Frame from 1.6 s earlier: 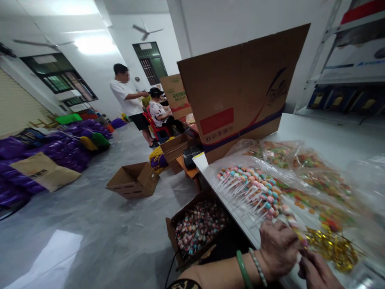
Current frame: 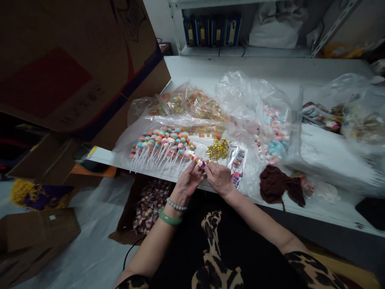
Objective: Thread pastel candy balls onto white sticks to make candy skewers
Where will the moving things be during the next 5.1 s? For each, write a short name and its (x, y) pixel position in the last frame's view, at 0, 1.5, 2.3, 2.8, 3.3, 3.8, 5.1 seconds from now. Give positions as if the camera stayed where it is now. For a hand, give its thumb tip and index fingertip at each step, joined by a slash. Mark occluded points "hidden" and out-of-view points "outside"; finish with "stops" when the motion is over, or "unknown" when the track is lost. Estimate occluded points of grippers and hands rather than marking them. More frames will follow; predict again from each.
left hand: (200, 162)/(203, 161) (198, 167)/(198, 174) (200, 166)/(195, 167) (200, 166)/(196, 163) (196, 166)/(198, 166) (206, 168)/(206, 172) (196, 162)/(193, 170)
right hand: (207, 167)/(207, 172) (206, 167)/(205, 170) (204, 168)/(204, 172) (204, 169)/(203, 172) (201, 168)/(201, 172) (205, 166)/(204, 168) (201, 169)/(199, 173)

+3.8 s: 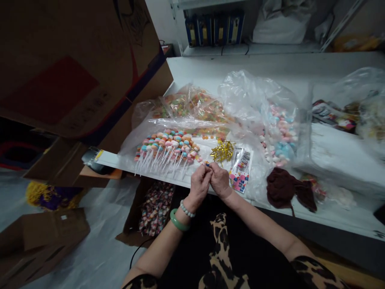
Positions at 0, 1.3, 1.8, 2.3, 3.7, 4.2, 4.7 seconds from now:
wrapped pastel candy skewer: (202, 162) (193, 161) (190, 160) (191, 161) (188, 164) (190, 170) (186, 184)
left hand: (210, 172)/(210, 176) (199, 166)/(197, 174) (196, 165)/(196, 173) (194, 169)/(195, 170) (192, 170)/(196, 171) (195, 180)/(198, 178) (195, 199)/(201, 201)
right hand: (209, 169)/(207, 172) (204, 173)/(203, 176) (207, 168)/(205, 171) (204, 170)/(200, 171) (203, 175)/(200, 172) unknown

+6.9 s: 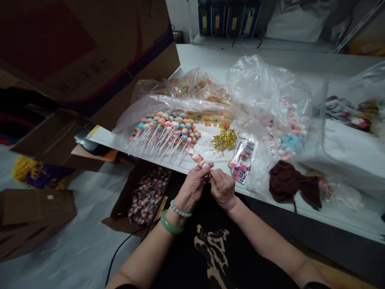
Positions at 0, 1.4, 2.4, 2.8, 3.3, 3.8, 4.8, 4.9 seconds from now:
wrapped pastel candy skewer: (197, 159) (196, 162) (198, 163) (196, 165) (189, 163) (190, 165) (200, 157) (198, 158)
left hand: (210, 165)/(212, 166) (205, 171)/(203, 174) (208, 172)/(209, 173) (211, 174)/(208, 180) (203, 166)/(206, 165) (207, 169)/(209, 168) (197, 167)/(195, 175) (195, 166)/(193, 175)
right hand: (213, 176)/(208, 177) (204, 176)/(206, 176) (206, 175)/(207, 177) (212, 173)/(206, 173) (208, 176)/(202, 176) (204, 173)/(203, 182) (218, 151)/(219, 153) (220, 152)/(218, 154)

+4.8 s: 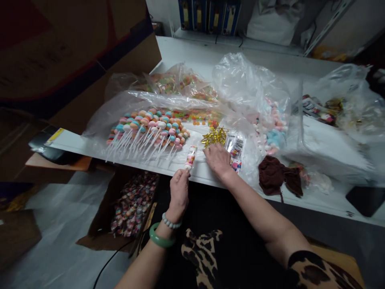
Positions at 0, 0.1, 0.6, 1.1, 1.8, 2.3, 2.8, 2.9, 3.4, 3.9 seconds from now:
wrapped pastel candy skewer: (191, 159) (189, 160) (191, 160) (199, 158) (195, 159) (220, 180) (199, 153) (206, 143) (198, 189) hidden
gold twist tie: hidden hidden (210, 151) (197, 169) (188, 169) (203, 187) (197, 165) (196, 160) (201, 188) hidden
left hand: (188, 169)/(187, 178) (186, 168)/(185, 179) (192, 167)/(191, 175) (198, 169)/(196, 178) (195, 170)/(191, 178) (203, 187)/(202, 192) (202, 175)/(208, 171) (194, 166)/(196, 160) (190, 202)/(197, 192) (148, 186)/(143, 181)
right hand: (209, 150)/(210, 152) (211, 152)/(209, 154) (214, 157)/(210, 156) (199, 173)/(201, 178) (196, 173)/(194, 177) (204, 190)/(203, 189) (201, 166)/(204, 170) (199, 159)/(201, 169) (195, 186)/(200, 193) (237, 165)/(234, 166)

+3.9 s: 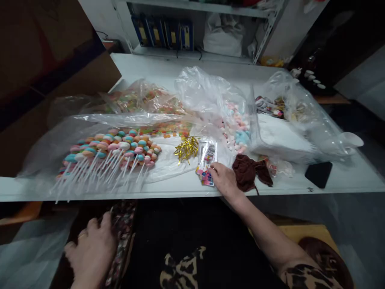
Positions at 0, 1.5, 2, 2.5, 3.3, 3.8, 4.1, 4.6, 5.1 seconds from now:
clear printed candy wrapper: (206, 165) (193, 182) (151, 197) (122, 206) (139, 185) (153, 178) (156, 177) stops
pastel candy skewer: hidden hidden hidden (125, 153) (176, 179) (182, 184) (186, 180) (184, 180) (181, 189)
left hand: (115, 220)/(111, 215) (197, 183)/(200, 182) (156, 196)/(162, 195) (123, 198)/(130, 202) (141, 178)/(140, 181) (149, 175)/(150, 175) (154, 174)/(156, 173) (153, 175)/(155, 174) (159, 173)/(160, 175)
right hand: (210, 170)/(208, 172) (192, 183)/(199, 186) (160, 177)/(168, 183) (120, 157)/(129, 162) (192, 194)/(194, 198) (200, 197)/(201, 202) (203, 195)/(203, 200) (202, 195)/(203, 202) (202, 199)/(200, 202)

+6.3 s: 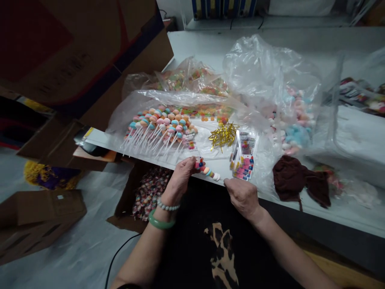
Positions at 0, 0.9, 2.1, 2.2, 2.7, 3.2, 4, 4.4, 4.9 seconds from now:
clear printed candy wrapper: (195, 157) (190, 156) (187, 157) (187, 157) (189, 155) (188, 151) (187, 152) (193, 152) (187, 153)
pastel candy skewer: (210, 173) (205, 168) (200, 168) (199, 168) (201, 167) (200, 163) (197, 164) stops
left hand: (196, 157)/(202, 164) (197, 157)/(198, 149) (182, 151)/(184, 151) (182, 152)/(184, 152) (190, 151)/(192, 155) (199, 156)/(201, 158) (184, 148)/(186, 147) (199, 153)/(199, 154) (184, 145)/(192, 146)
right hand: (229, 185)/(225, 189) (220, 182)/(221, 188) (215, 180)/(213, 184) (216, 180)/(215, 187) (214, 181)/(214, 186) (210, 180)/(210, 182) (212, 180)/(211, 186) (210, 176)/(210, 181) (211, 177)/(211, 180)

